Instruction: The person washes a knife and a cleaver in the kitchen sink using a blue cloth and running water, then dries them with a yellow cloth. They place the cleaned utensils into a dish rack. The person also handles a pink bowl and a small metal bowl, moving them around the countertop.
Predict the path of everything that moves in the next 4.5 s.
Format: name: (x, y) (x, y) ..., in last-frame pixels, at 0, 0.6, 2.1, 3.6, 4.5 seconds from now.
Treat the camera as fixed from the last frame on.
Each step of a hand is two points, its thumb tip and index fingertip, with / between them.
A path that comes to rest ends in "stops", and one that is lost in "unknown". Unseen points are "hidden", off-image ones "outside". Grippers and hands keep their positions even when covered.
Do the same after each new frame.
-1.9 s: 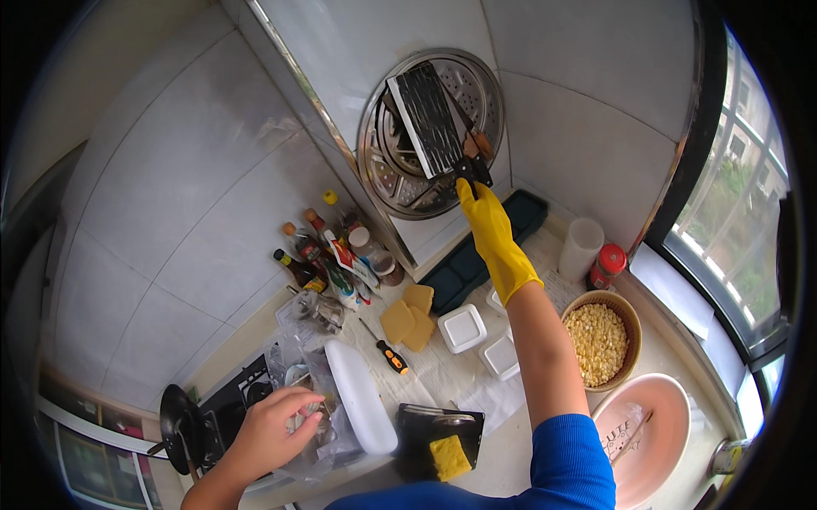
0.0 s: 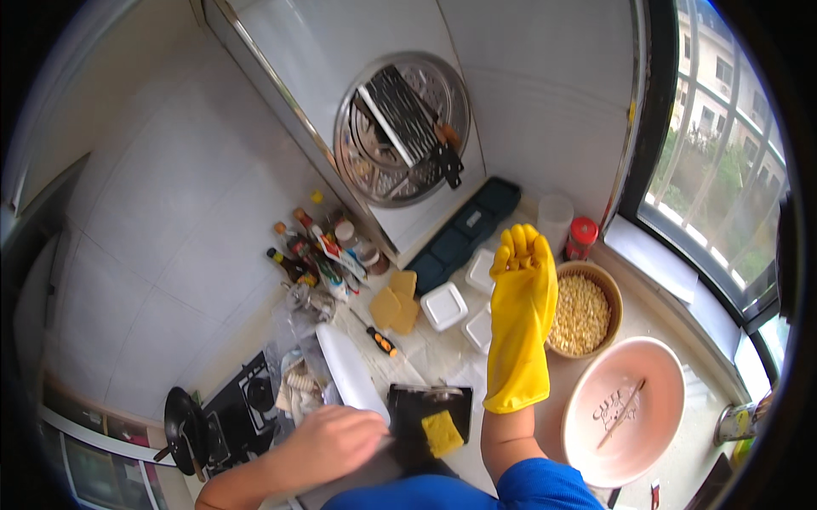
left hand: (376, 439)/(382, 431) (341, 463)/(350, 454) (401, 274)/(408, 256) (397, 246)/(406, 230) (388, 246)/(392, 238)
right hand: (540, 234)/(529, 235) (565, 257)/(552, 247) (564, 273)/(553, 268) (559, 278)/(560, 293) (583, 298)/(575, 289)

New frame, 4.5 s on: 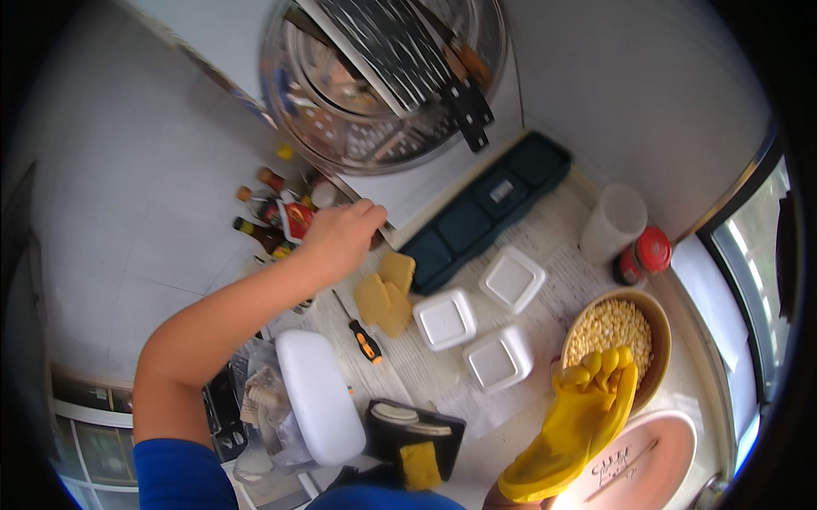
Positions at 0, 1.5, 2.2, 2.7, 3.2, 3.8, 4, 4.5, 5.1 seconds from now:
black plastic tray with yellow sponge: (414, 440) (414, 440) (414, 440) (414, 440) (421, 429) (423, 449) (422, 479) outside hidden
pair of round metal sink strainer lids: (408, 419) (408, 419) (408, 419) (408, 419) (408, 419) (439, 432) (441, 465) outside hidden
left hand: (371, 233)/(376, 222) outside (359, 494)/(363, 486) (394, 423)/(404, 423) (422, 420)/(432, 419) (419, 435)/(423, 433) (417, 455)/(422, 451) outside outside

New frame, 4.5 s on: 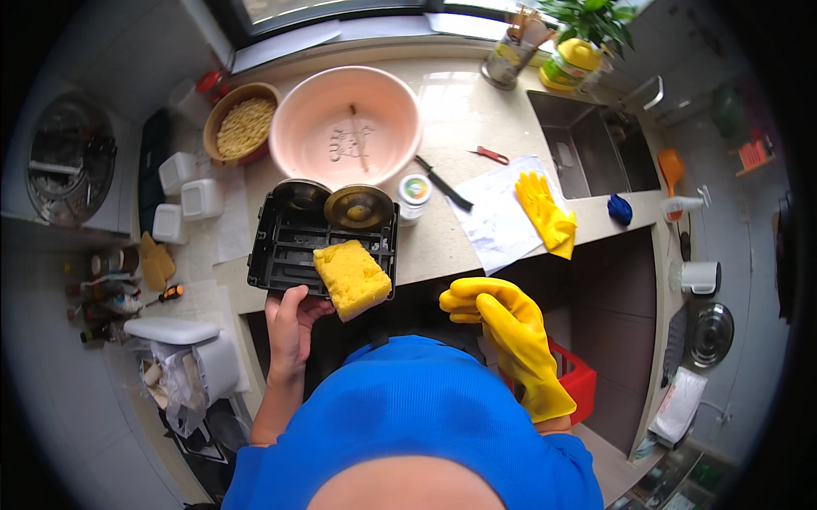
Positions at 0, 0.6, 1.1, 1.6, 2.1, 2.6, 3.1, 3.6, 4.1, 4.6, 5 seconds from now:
black plastic tray with yellow sponge: (324, 245) (540, 244) (538, 205) (506, 215) (493, 222) (502, 219) (508, 216) (519, 217) (521, 226) (517, 225) (500, 216)
pair of round metal sink strainer lids: (340, 203) (544, 220) (558, 186) (520, 194) (506, 200) (514, 199) (522, 196) (532, 199) (522, 205) (519, 205) (498, 195)
pink plastic basin: (346, 129) (346, 129) (346, 129) (339, 132) (336, 110) (279, 250) (280, 282) (301, 231) stops
long black cleaning brush: (442, 184) (442, 184) (442, 184) (442, 184) (442, 184) (442, 184) (442, 184) (442, 184) (442, 184) (424, 168) (445, 138)
left hand: (301, 286)/(306, 268) (482, 281)/(480, 269) (513, 237)/(504, 225) (318, 200)/(316, 201) (306, 180)/(301, 178) (279, 332)/(267, 323) (296, 356)/(285, 346) (304, 304)/(303, 297) (431, 253)/(428, 252) (435, 188)/(419, 179) (432, 164)/(426, 155)
right hand: (484, 299)/(464, 285) (595, 256)/(588, 246) (556, 224)/(549, 216) (540, 225)/(532, 215) (528, 230)/(524, 229) (539, 230)/(529, 208) (544, 230)/(537, 208) (555, 227)/(549, 219) (549, 222)/(543, 216) (547, 230)/(536, 217) (529, 216)/(519, 188)

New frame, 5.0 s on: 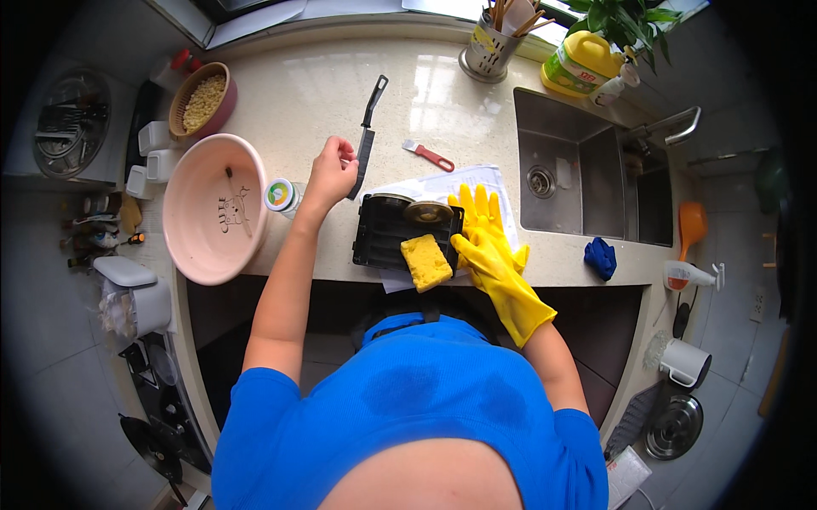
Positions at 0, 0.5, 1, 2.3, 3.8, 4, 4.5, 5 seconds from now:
pair of round metal sink strainer lids: (415, 208) (417, 210) (417, 210) (456, 177) (488, 164) stops
long black cleaning brush: (366, 134) (388, 140) stops
left hand: (353, 160)/(348, 150) (358, 154)/(358, 146) (364, 206)/(366, 198) (380, 186)/(380, 176) (454, 162)/(452, 152) (450, 164)/(450, 153) (485, 246)/(489, 235) (457, 356)/(449, 355)
right hand: (456, 240)/(455, 204) (474, 238)/(476, 225) (449, 219)/(448, 204) (471, 187)/(465, 181) (502, 169)/(501, 167) (500, 165)/(509, 159) (599, 204)/(593, 195) (648, 238)/(638, 227)

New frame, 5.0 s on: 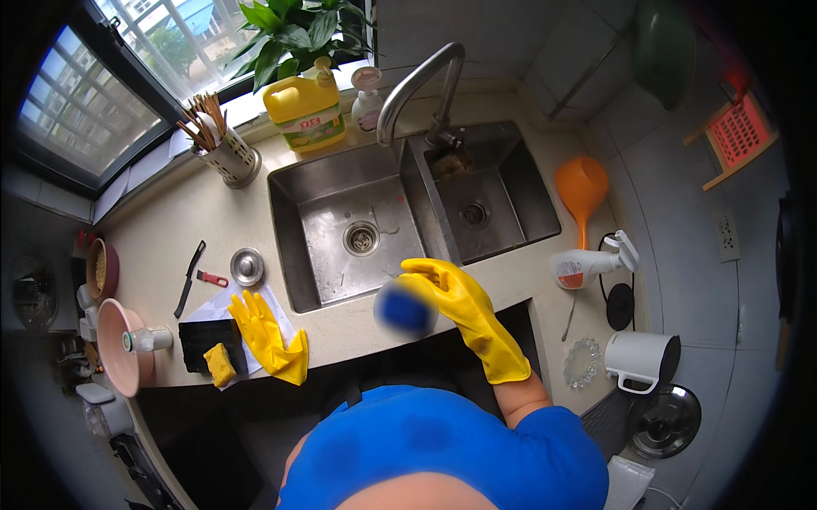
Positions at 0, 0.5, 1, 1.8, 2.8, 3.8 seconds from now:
curved metal faucet: (428, 74) (428, 74) (428, 74) (423, 75) (420, 90) (420, 90)
white pump soap bottle: (366, 102) (366, 102) (366, 102) (366, 102) (370, 99) (399, 98)
left hand: (318, 429)/(319, 429) (323, 406)/(323, 405) (321, 411)/(322, 409) (323, 408)/(325, 403) (309, 215)/(312, 204) (297, 155)/(276, 135)
right hand: (418, 280)/(411, 267) (418, 301)/(413, 281) (408, 296)/(404, 280) (384, 123)/(394, 126) (363, 113)/(384, 91) (345, 123)/(349, 98)

